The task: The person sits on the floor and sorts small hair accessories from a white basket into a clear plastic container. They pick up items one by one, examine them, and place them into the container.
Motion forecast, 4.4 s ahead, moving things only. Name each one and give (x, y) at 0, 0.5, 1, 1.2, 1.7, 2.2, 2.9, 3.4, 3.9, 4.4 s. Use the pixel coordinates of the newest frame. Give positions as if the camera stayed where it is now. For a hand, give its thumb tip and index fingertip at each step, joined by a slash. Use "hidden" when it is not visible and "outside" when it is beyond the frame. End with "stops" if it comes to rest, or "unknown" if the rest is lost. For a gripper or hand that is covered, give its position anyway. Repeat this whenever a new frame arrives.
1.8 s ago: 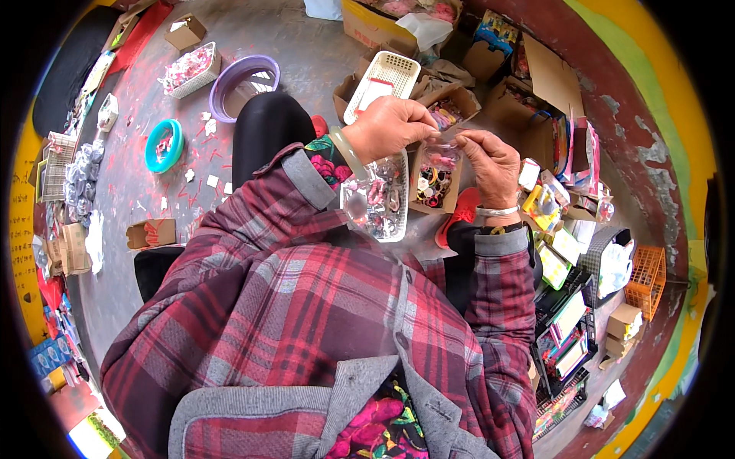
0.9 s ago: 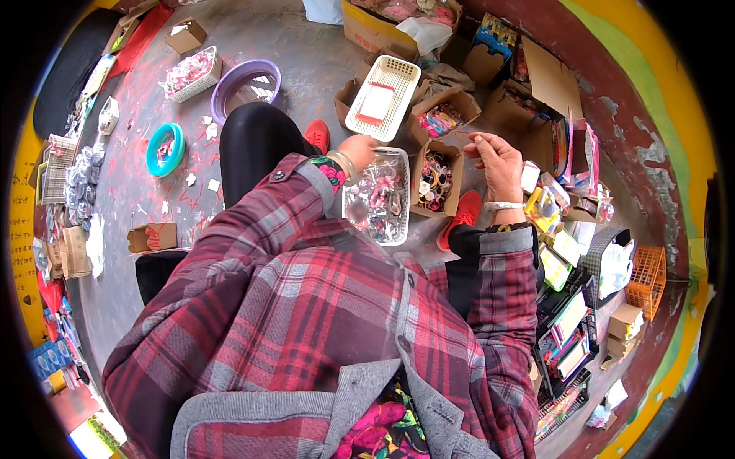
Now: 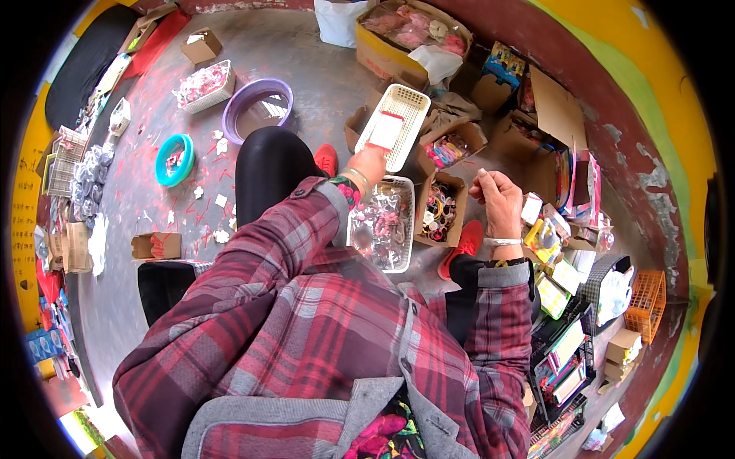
clear self-seal plastic bag: hidden hidden hidden hidden (384, 129) (431, 133) (447, 184) stops
thin red adhesive backing strip: hidden hidden hidden hidden (391, 115) (409, 130) (449, 169) (447, 166) (446, 174) (450, 169)
left hand: (381, 159)/(376, 162) (376, 149)/(378, 143) (381, 151)/(379, 149) (380, 153)/(377, 151) (383, 142)/(380, 144) (424, 128)/(421, 128) (440, 171)/(442, 172) (443, 172)/(446, 173) (439, 175)/(444, 172) (445, 171)/(446, 169)
right hand: (482, 171)/(475, 182) (477, 171)/(470, 182) (473, 174)/(467, 184) (472, 174)/(467, 185) (471, 175)/(465, 186) (471, 172)/(467, 175) (468, 172)/(463, 171) (458, 175)/(455, 173) (452, 179)/(451, 173) (458, 176)/(456, 173)

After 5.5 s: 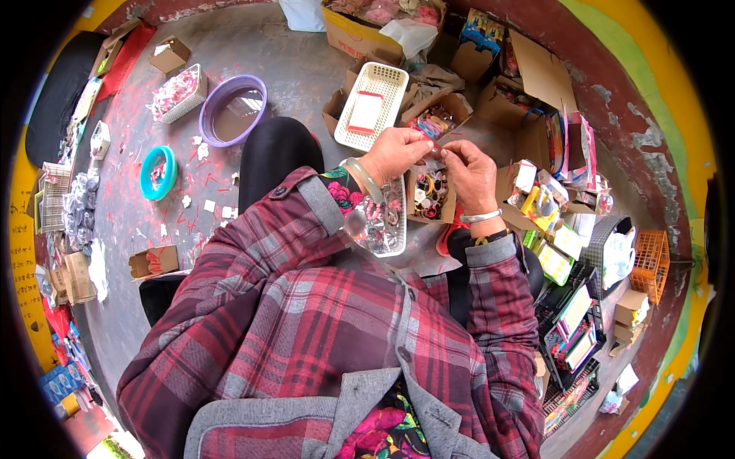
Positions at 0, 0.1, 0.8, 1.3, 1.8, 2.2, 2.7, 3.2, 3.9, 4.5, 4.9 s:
clear self-seal plastic bag: (433, 164) (433, 163) (430, 167) (429, 165) (434, 153) (423, 139) (417, 138) (419, 141) (424, 143) (428, 148) (430, 152)
dark hair tie with pearl beads: hidden hidden hidden hidden hidden hidden hidden (437, 181) (458, 156) (459, 163) (454, 163)
thin red adhesive backing strip: (436, 147) (436, 145) (433, 151) (430, 151) (432, 140) (426, 132) (420, 133) (422, 136) (424, 135) (428, 140) (432, 146)
left hand: (430, 142)/(432, 149) (430, 140)/(434, 148) (425, 152)/(429, 152) (419, 154)/(424, 150) (422, 144)/(422, 140) (413, 136)/(409, 132) (408, 137)/(406, 131) (408, 138)/(407, 133) (415, 137)/(411, 134) (419, 143)/(414, 140) (420, 145)/(416, 143)
right hand: (445, 153)/(445, 150) (448, 151)/(448, 149) (438, 157)/(439, 150) (440, 157)/(440, 153) (445, 145)/(444, 141) (443, 165)/(442, 167) (428, 193)/(431, 184) (442, 183)/(443, 179) (467, 160)/(465, 156) (471, 147)/(462, 154) (466, 150)/(462, 152)

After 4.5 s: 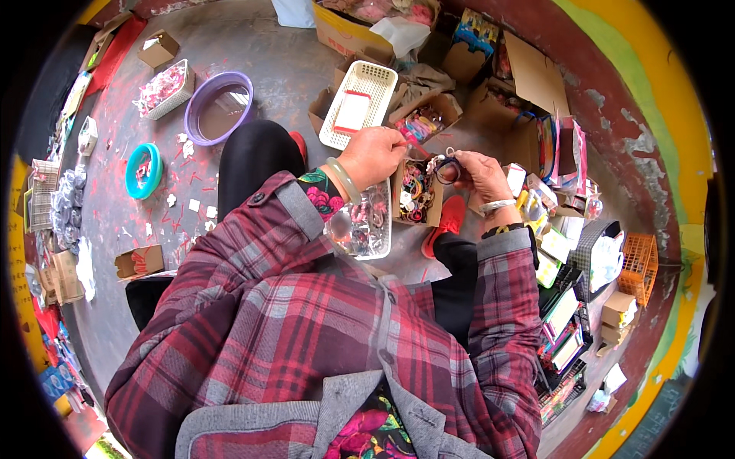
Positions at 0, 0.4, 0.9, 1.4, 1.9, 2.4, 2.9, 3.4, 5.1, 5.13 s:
clear self-seal plastic bag: (416, 153) (418, 157) (418, 157) (418, 160) (420, 161) (414, 174) (413, 175) (416, 175) (419, 163) (418, 164)
dark hair tie with pearl beads: (447, 169) (442, 168) (450, 157) (448, 166) (458, 162) (428, 165) (426, 171) (431, 172) (431, 160) (430, 163)
left hand: (406, 148)/(401, 145) (408, 149)/(403, 148) (407, 149)/(403, 147) (407, 152)/(403, 149) (407, 155)/(404, 153) (410, 163)/(406, 161) (411, 163)/(409, 161) (412, 164)/(411, 167) (418, 147)/(426, 150) (418, 148)/(426, 151)
right hand: (460, 153)/(451, 159) (455, 155)/(451, 157) (470, 142)/(462, 145) (454, 152)/(451, 157) (461, 138)/(450, 133) (431, 151)/(425, 144) (428, 164)/(424, 160) (437, 166)/(432, 155) (427, 176)/(430, 155) (426, 178)/(429, 158)

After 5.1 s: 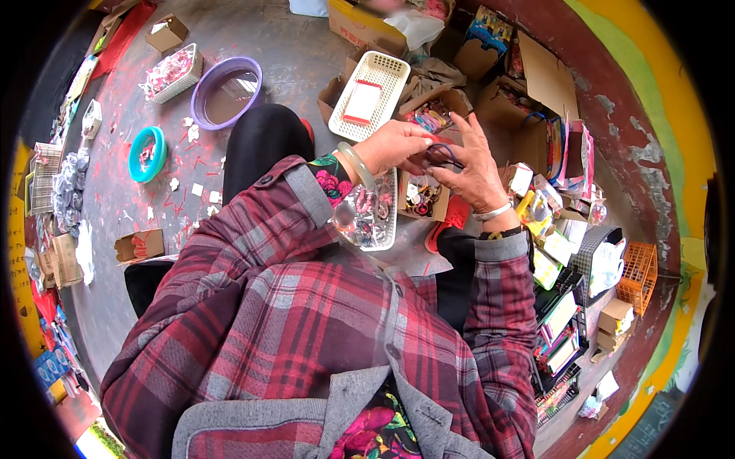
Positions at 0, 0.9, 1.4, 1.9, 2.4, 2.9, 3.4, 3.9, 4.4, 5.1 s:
clear self-seal plastic bag: (430, 157) (434, 144) (432, 141) (429, 152) (427, 154) (430, 146) (436, 150) (435, 154) (428, 164) (430, 166)
dark hair tie with pearl beads: (441, 156) (435, 145) (432, 143) (429, 153) (427, 155) (430, 148) (436, 154) (435, 156) (428, 166) (430, 168)
thin red adhesive backing strip: (431, 138) (440, 127) (438, 120) (441, 129) (440, 134) (436, 125) (443, 126) (443, 128) (436, 139) (439, 149)
left hand: (430, 140)/(438, 144) (428, 126)/(438, 130) (429, 123)/(441, 125) (429, 124)/(440, 128) (434, 133)/(443, 137) (426, 121)/(439, 127) (434, 135)/(441, 136) (428, 130)/(436, 136) (436, 144)/(444, 154) (435, 151)/(442, 154)
right hand: (437, 172)/(440, 152) (467, 154)/(457, 135) (480, 149)/(472, 129) (450, 151)/(446, 138) (442, 155)/(442, 143) (448, 145)/(450, 135) (459, 136)/(455, 138) (460, 137)/(456, 141) (443, 145)/(441, 140) (452, 146)/(451, 144)

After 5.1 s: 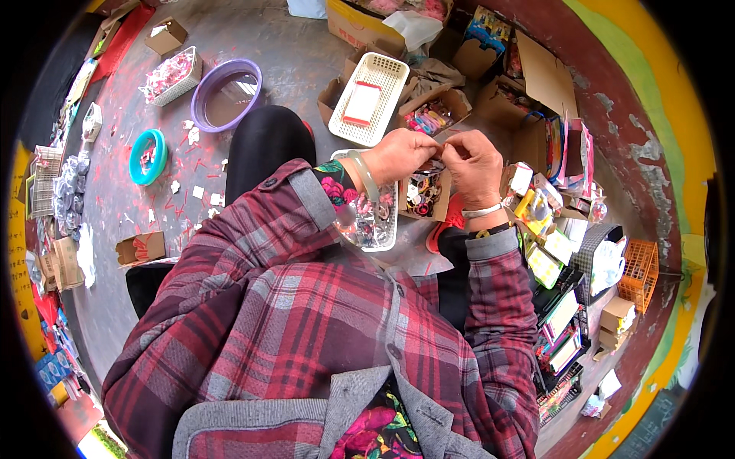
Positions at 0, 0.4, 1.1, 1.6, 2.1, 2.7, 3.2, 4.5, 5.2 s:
clear self-seal plastic bag: (431, 166) (428, 160) (425, 154) (414, 153) (428, 150) (433, 155) (440, 158) (438, 153) (436, 159)
dark hair tie with pearl beads: (431, 168) (430, 160) (426, 153) (415, 152) (429, 150) (433, 157) (440, 159) (438, 154) (436, 159)
thin red adhesive backing strip: (440, 149) (478, 141) hidden hidden hidden hidden hidden hidden hidden
left hand: (435, 151)/(442, 154) (426, 137)/(435, 143) (420, 128)/(429, 132) (427, 131)/(435, 136) (421, 125)/(432, 129) (430, 135)/(437, 136) (430, 133)/(442, 139) (433, 131)/(441, 140) (439, 141)/(439, 146)
right hand: (452, 145)/(451, 144) (501, 134)/(498, 131) (519, 152)/(523, 142) (540, 156)/(546, 145) (490, 136)/(486, 131) (451, 142)/(447, 139) (462, 145)/(454, 137) (458, 136)/(454, 132) (452, 142)/(450, 140)

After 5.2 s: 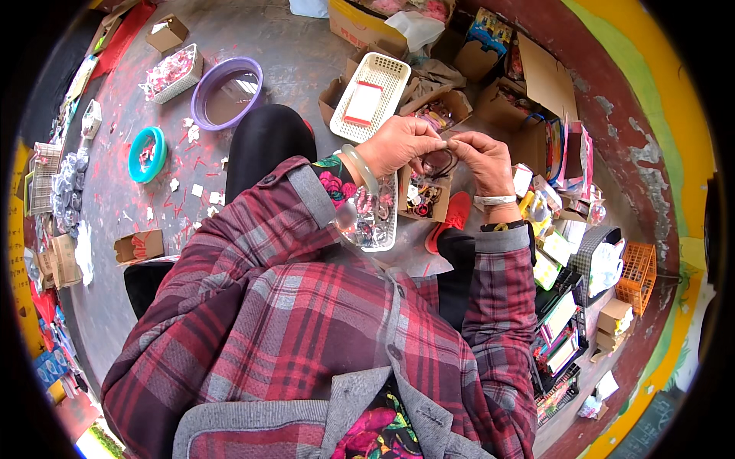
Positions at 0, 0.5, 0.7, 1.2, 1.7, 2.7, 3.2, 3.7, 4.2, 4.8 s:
clear self-seal plastic bag: (438, 161) (433, 149) (431, 130) (434, 125) (431, 127) (370, 202) (372, 178) hidden hidden hidden
dark hair tie with pearl beads: (438, 161) (433, 148) (429, 129) (433, 125) (429, 127) (369, 200) (371, 175) hidden hidden hidden
left hand: (440, 142)/(440, 147) (430, 122)/(435, 129) (414, 104)/(423, 111) (412, 98)/(421, 102) (412, 105)/(419, 112) (355, 70)/(369, 70) (333, 69)/(341, 71) (358, 121)/(357, 112) (360, 118)/(358, 114) (354, 115)/(352, 116)
right hand: (453, 144)/(451, 141) (484, 136)/(482, 139) (507, 131)/(500, 132) (449, 143)/(447, 141) (457, 139)/(459, 131) (384, 193)/(380, 193) (452, 170)/(447, 169) (441, 174)/(439, 168) (432, 175)/(428, 172) (429, 177)/(426, 173)

